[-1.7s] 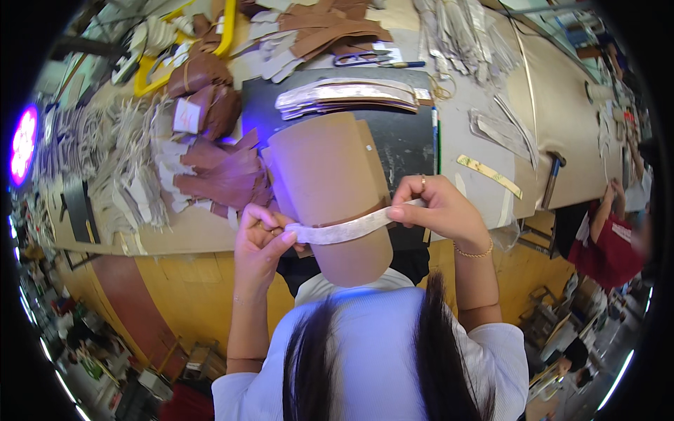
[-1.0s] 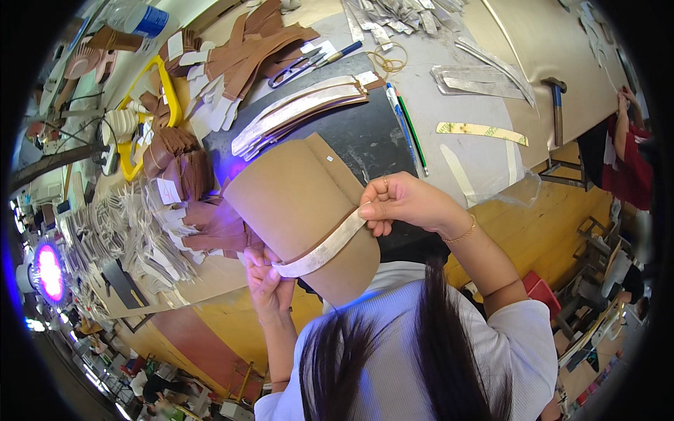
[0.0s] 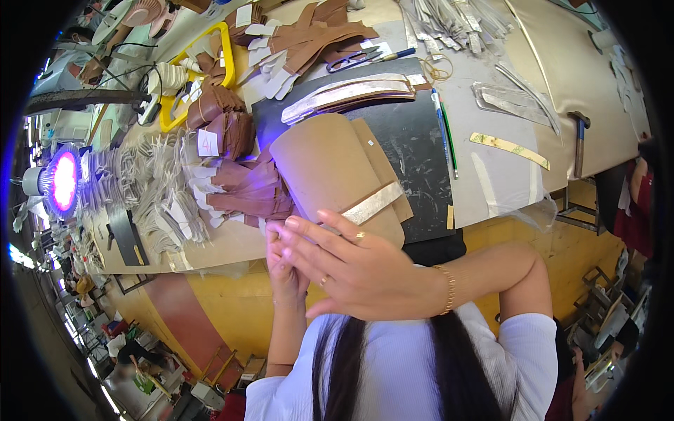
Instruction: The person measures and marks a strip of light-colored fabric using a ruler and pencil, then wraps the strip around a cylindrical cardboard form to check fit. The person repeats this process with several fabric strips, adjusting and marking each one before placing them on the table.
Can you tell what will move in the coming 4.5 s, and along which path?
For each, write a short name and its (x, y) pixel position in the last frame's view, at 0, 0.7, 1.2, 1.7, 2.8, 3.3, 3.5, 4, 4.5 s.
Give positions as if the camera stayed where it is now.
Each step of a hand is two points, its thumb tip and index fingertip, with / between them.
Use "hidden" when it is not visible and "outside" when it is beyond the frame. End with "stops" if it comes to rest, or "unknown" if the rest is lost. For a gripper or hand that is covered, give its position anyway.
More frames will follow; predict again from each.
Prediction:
white fabric strip with brown leather backing: (360, 213) (352, 227) (369, 214) (337, 94) (344, 89) stops
brown leather strip with grey tab: hidden hidden hidden hidden hidden (363, 71) (377, 205) hidden hidden
white fabric strip: hidden hidden hidden hidden (528, 94) (519, 88) (528, 90) (352, 207) (344, 211)
left hand: (298, 243)/(281, 231) (312, 237)/(293, 226) (299, 234)/(284, 214) (264, 127)/(264, 114) (274, 82)/(265, 82) (272, 67)/(275, 50) (293, 192)/(295, 171) (294, 215)/(315, 202) (322, 226)/(325, 202)
right hand: (320, 310)/(294, 247) (394, 257)/(385, 187) (425, 199)/(431, 131) (413, 78)/(415, 58) (536, 93)/(536, 86) (526, 91)/(529, 90) (542, 91)/(543, 87) (368, 202)/(377, 195) (350, 210)/(368, 205)

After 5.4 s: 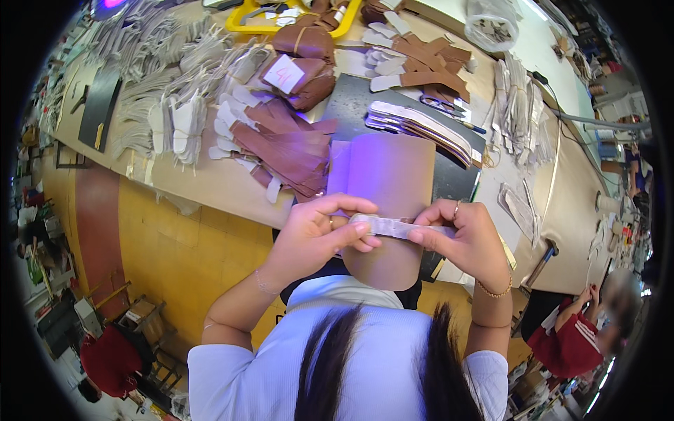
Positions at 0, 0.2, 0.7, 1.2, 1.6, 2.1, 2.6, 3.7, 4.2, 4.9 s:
brown leather strip with grey tab: (402, 220) (393, 220) (382, 241) (379, 229) (372, 229) (368, 245) (369, 239) (380, 239) (389, 235) (418, 192)
white fabric strip: (400, 229) (396, 230) (386, 233) (380, 238) (377, 237) (379, 235) (381, 231) (388, 231) (400, 228) (420, 201)
left hand: (365, 226)/(370, 206) (358, 225)/(359, 201) (349, 227)/(334, 201) (322, 228)/(307, 205) (325, 226)/(307, 203) (324, 226)/(310, 202) (321, 225)/(308, 204) (331, 228)/(314, 202) (321, 218)/(307, 190) (312, 186)/(315, 164)
right hand: (411, 234)/(421, 232) (414, 232)/(424, 231) (407, 235)/(426, 235) (426, 233)/(426, 237) (409, 227)/(408, 233) (409, 223)/(403, 229) (416, 240)/(414, 223) (415, 288)/(420, 217) (447, 236)/(460, 194) (480, 221)/(499, 184)

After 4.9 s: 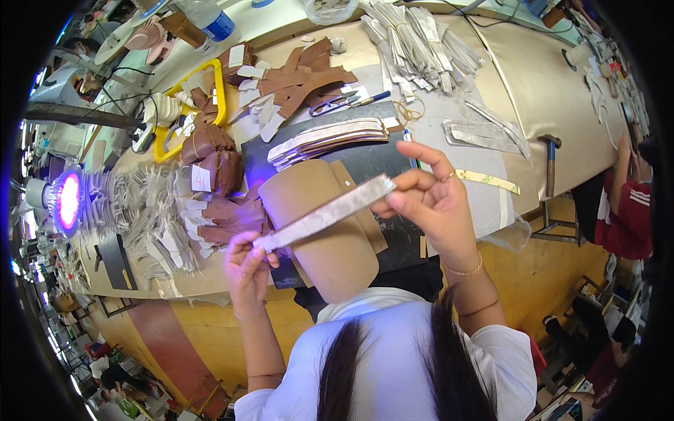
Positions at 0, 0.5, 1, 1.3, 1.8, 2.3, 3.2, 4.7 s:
white fabric strip: (327, 214) (324, 138) stops
brown leather strip with grey tab: hidden hidden hidden hidden (320, 85) (337, 241) hidden (327, 245)
white fabric strip: hidden (492, 113) (492, 113) (490, 113) (485, 111) (459, 116) (269, 273) (317, 250)
left hand: (256, 248)/(252, 230) (270, 152)/(268, 148) (263, 138)/(251, 140) (265, 138)/(253, 139) (272, 97)/(272, 90) (294, 259)/(293, 244) (304, 257)/(310, 237) (281, 268)/(264, 250)
right hand: (392, 194)/(397, 143) (385, 127)/(386, 117) (487, 112)/(489, 105) (487, 116)/(488, 113) (488, 114)/(489, 111) (475, 120)/(474, 117) (325, 246)/(338, 238) (361, 235)/(365, 225)

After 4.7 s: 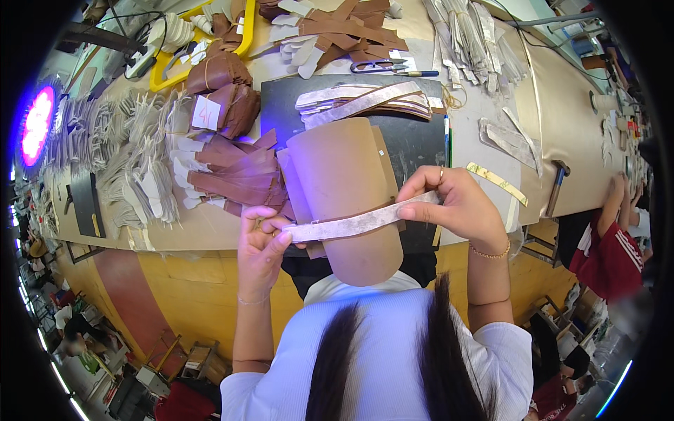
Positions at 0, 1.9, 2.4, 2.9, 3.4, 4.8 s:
brown leather strip with grey tab: (353, 218) (344, 240) (328, 241) (355, 233) (365, 215) hidden
white fabric strip: (358, 225) (343, 229) (331, 230) (353, 223) (362, 206) (360, 89)
white fabric strip: hidden (531, 139) (531, 139) (531, 139) (531, 139) (513, 127)
left hand: (288, 235)/(270, 210) (288, 237)/(271, 213) (300, 231)/(277, 212) (296, 227)/(277, 205) (272, 200)/(262, 178) (294, 17)/(288, 18)
right hand: (398, 215)/(402, 205) (401, 223)/(410, 188) (362, 299)/(349, 217) (417, 220)/(419, 169) (444, 197)/(474, 133) (515, 133)/(517, 129)

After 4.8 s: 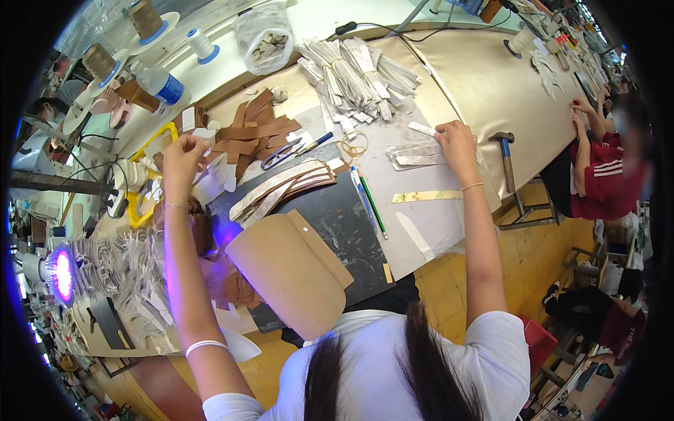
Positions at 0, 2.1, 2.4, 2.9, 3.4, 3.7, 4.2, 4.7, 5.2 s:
brown leather strip with grey tab: (226, 148) (296, 288) (303, 306) (300, 290) (300, 295) (302, 310) (298, 295) (304, 289) (280, 303)
white fabric strip: (431, 132) (294, 297) (294, 301) (299, 296) (302, 300) (299, 302) (301, 301) (308, 296) (282, 308)
left hand: (205, 143)/(202, 144) (279, 308)/(282, 291) (277, 309)/(280, 294) (267, 315)/(257, 302) (266, 318)/(250, 307) (267, 316)/(248, 306) (264, 321)/(245, 307) (264, 323)/(246, 310) (269, 314)/(252, 308)
right hand: (438, 135)/(439, 130) (309, 287)/(315, 280) (308, 289)/(315, 284) (322, 285)/(329, 273) (322, 276)/(332, 279) (318, 279)/(330, 281) (325, 272)/(328, 279) (319, 283)/(322, 260) (315, 350)/(279, 305)

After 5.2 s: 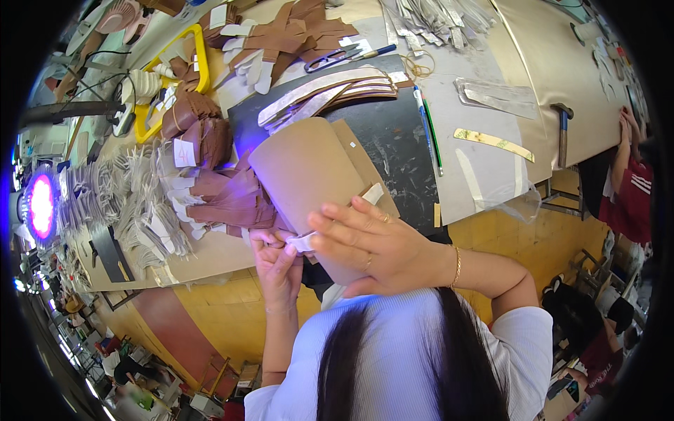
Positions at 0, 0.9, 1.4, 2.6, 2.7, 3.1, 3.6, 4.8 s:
brown leather strip with grey tab: (309, 234) (340, 219) hidden hidden hidden hidden hidden hidden
white fabric strip: (312, 241) (361, 226) (307, 79) hidden hidden (432, 53) stops
green pencil: (434, 135) (434, 135) (434, 135) (430, 119) (432, 117) (438, 141) (446, 172) (520, 162)
white fabric strip: hidden hidden hidden (509, 105) (509, 105) (504, 106) (500, 98) (503, 120)
left hand: (291, 246)/(270, 237) (272, 245)/(252, 229) (233, 126)/(232, 115) (447, 100)/(445, 83) (450, 97)/(449, 83) (455, 105)/(468, 84) (429, 100)/(443, 80) (455, 120)/(452, 113)
right hand: (345, 298)/(311, 237) (406, 215)/(429, 117) (377, 64)/(385, 30) (411, 131)/(421, 134) (409, 130)/(418, 135) (413, 137)/(418, 139) (412, 131)/(423, 127) (491, 154)/(491, 142)

